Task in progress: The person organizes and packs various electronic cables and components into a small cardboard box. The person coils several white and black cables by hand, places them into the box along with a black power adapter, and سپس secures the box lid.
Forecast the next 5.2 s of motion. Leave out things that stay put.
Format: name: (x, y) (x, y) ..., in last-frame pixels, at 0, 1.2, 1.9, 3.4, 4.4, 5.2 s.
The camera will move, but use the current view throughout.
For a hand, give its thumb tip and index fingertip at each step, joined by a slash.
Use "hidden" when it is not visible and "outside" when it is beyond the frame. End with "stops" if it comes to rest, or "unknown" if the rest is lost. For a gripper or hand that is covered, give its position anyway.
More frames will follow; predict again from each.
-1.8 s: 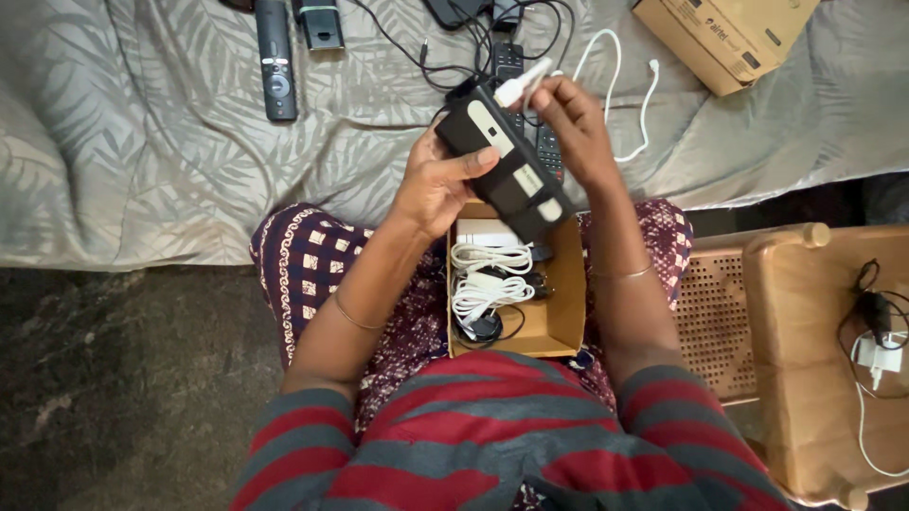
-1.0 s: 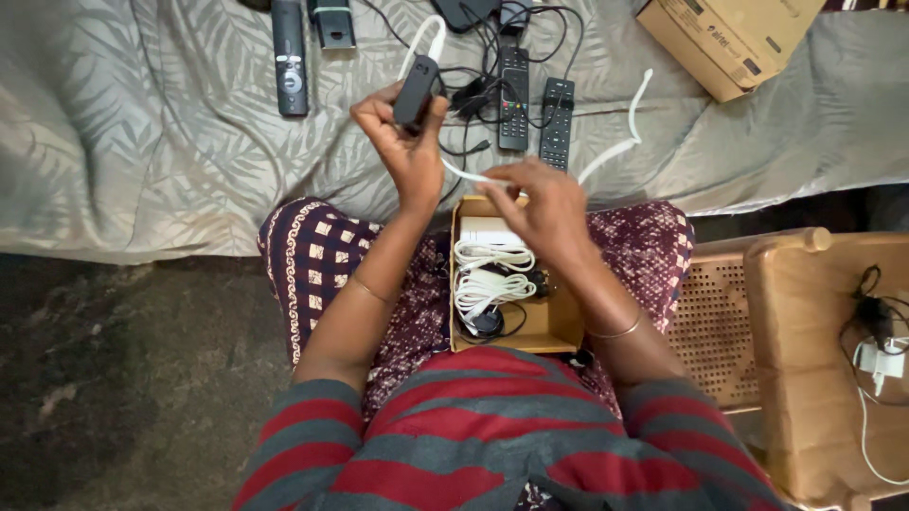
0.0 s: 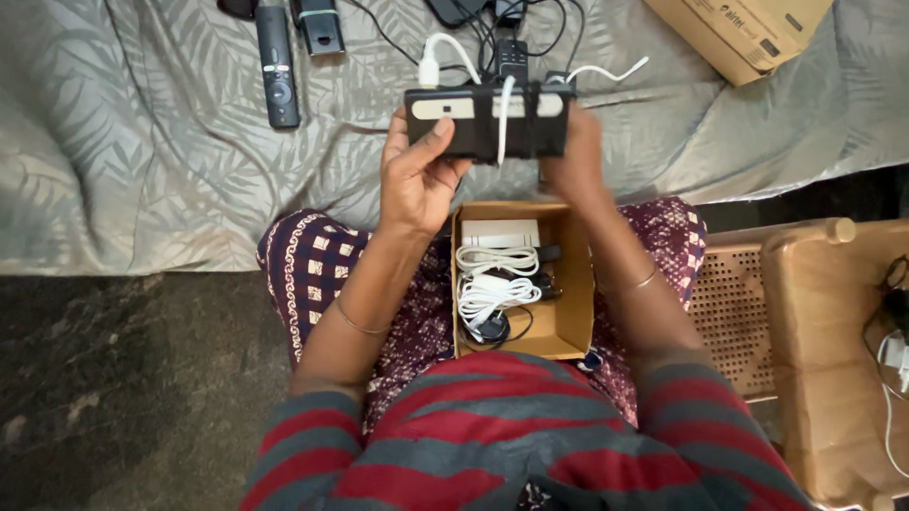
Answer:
black power bank: (489, 122) (510, 148) (425, 91) (402, 99) (474, 137) (541, 168)
white USB cable: (506, 102) (520, 126) (451, 107) (425, 101) (480, 131) (546, 164)
left hand: (444, 125)/(426, 98) (454, 131)/(443, 103) (390, 102)/(364, 90) (368, 111)/(344, 106) (415, 129)/(407, 112) (524, 202)/(489, 159)
right hand: (533, 124)/(526, 112) (525, 83)/(524, 75) (460, 206)/(464, 174) (445, 195)/(449, 157) (498, 157)/(489, 141) (561, 165)/(536, 161)

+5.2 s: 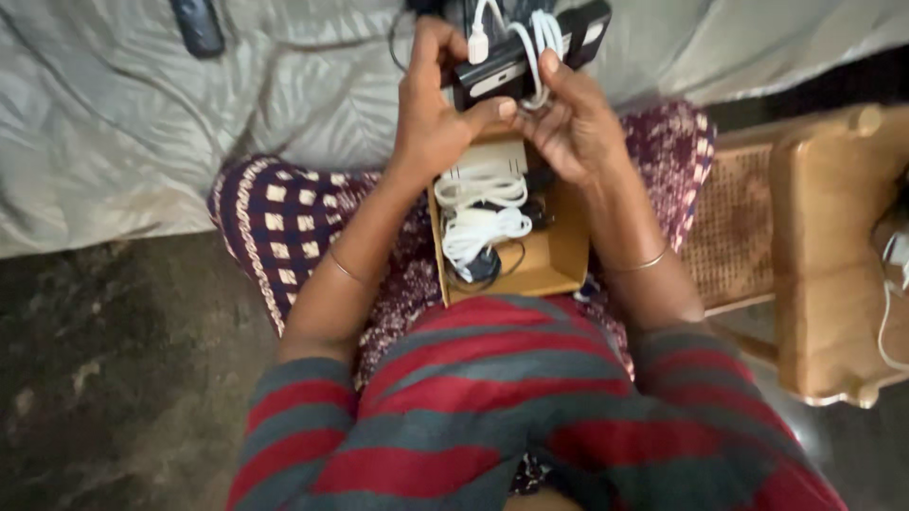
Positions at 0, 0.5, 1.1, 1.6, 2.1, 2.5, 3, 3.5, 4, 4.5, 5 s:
black power bank: (531, 57) (613, 164) (551, 182) (503, 139) (475, 162) (496, 145) (484, 154) (477, 164) (483, 161) (484, 159) (495, 141)
white USB cable: (537, 51) (620, 143) (541, 183) (530, 153) (483, 166) (510, 151) (497, 156) (479, 166) (497, 161) (493, 157) (497, 141)
small open cardboard box: (508, 216) (507, 201) (507, 190) (501, 198) stops
right hand: (557, 51)/(525, 47) (635, 161)/(618, 138) (537, 201)/(548, 143) (521, 181)/(507, 109) (501, 177)/(470, 134) (517, 163)/(490, 116) (513, 165)/(480, 123) (487, 150)/(467, 130) (506, 143)/(517, 128) (523, 139)/(509, 125) (558, 125)/(566, 108)

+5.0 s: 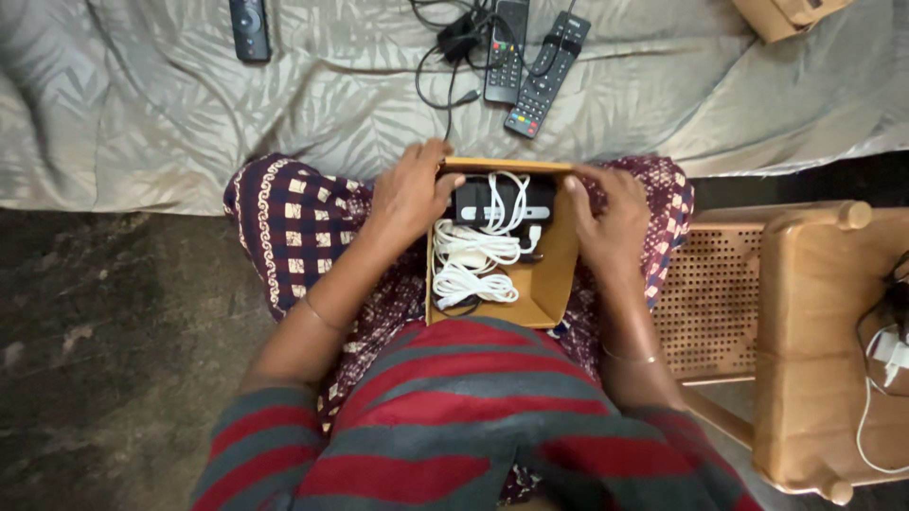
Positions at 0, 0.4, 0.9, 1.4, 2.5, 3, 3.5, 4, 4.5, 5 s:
small open cardboard box: (503, 243) (507, 233) (504, 232) (506, 228) (519, 213) stops
black power adapter: (457, 37) (457, 37) (457, 37) (457, 37) (493, 36) (479, 74) outside (462, 103) (475, 116) (489, 134)
black USB cable: (443, 88) (443, 88) (443, 88) (443, 88) outside (662, 17) (640, 10) (672, 33) (724, 17) (753, 37)
left hand: (459, 177)/(444, 145) (440, 190)/(428, 144) (442, 176)/(435, 139) (452, 138)/(437, 130) (472, 52)/outside (501, 61)/(508, 39) outside (508, 47)/(513, 51) (528, 80)/(526, 75) (536, 87)/(529, 73)
right hand: (567, 186)/(576, 171) (569, 222)/(577, 207) (573, 219)/(579, 197) (576, 218)/(587, 192) (509, 50)/(513, 22) (516, 58)/(527, 58) outside/(684, 11) (528, 78)/(531, 64) (575, 102)/(563, 79) (576, 104)/(567, 71)

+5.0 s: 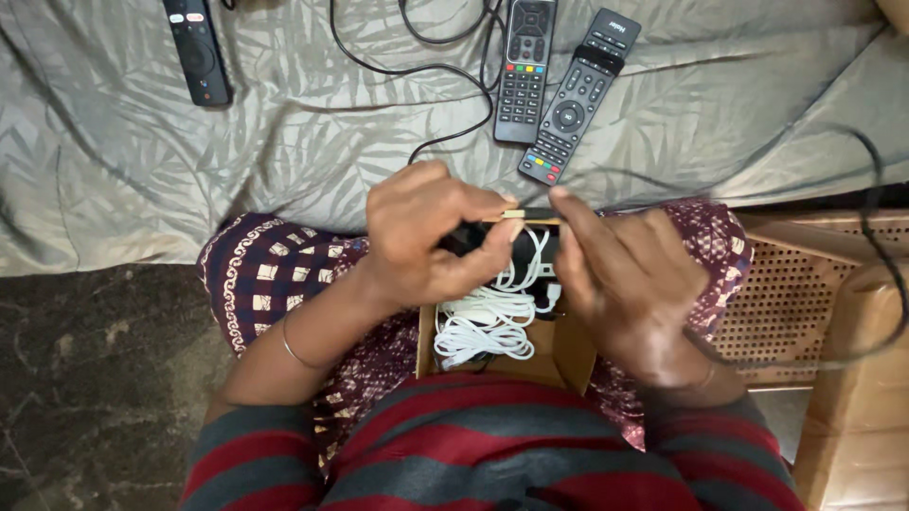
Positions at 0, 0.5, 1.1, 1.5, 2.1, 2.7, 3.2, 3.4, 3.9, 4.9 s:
black power adapter: (463, 238) (454, 206) (446, 202) (470, 268) (486, 269) (480, 231) (483, 362) (483, 281) (475, 176) (477, 174)
black USB cable: (838, 142) (818, 135) (826, 166) (791, 164) (770, 165) (779, 149) (780, 141) (777, 143) (788, 146) (784, 143)
left hand: (512, 223)/(501, 210) (508, 205)/(498, 188) (504, 207)/(504, 180) (411, 179)/(481, 225) (412, 194)/(479, 229) (402, 160)/(470, 193) (418, 288)/(477, 310) (414, 212)/(465, 241) (419, 119)/(463, 146) (440, 112)/(465, 130)
right hand: (567, 231)/(556, 196) (555, 210)/(551, 180) (548, 213)/(564, 190) (570, 203)/(585, 186) (587, 185)/(609, 146) (580, 175)/(591, 144) (589, 171)/(598, 145) (584, 195)/(590, 170) (530, 199)/(528, 178) (504, 196)/(495, 175)

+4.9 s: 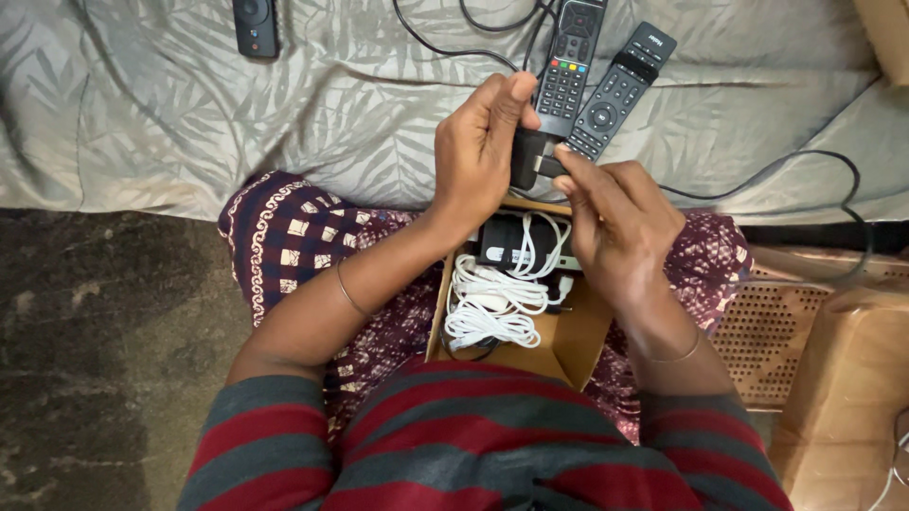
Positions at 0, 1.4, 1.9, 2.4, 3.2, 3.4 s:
black power adapter: (527, 158) (524, 137) (536, 99) (492, 72) (548, 127) (560, 196)
black USB cable: (817, 156) (831, 161) (752, 144) (675, 178) (629, 156) (642, 143)
left hand: (521, 84)/(530, 111) (535, 177)/(554, 95) (542, 121)/(556, 54) (549, 76)/(476, 50) (567, 130)/(553, 83) (581, 174)/(574, 145)
right hand: (561, 174)/(564, 149) (603, 157)/(631, 127) (588, 142)/(593, 124) (509, 165)/(508, 151) (616, 157)/(649, 146) (653, 131)/(688, 127)

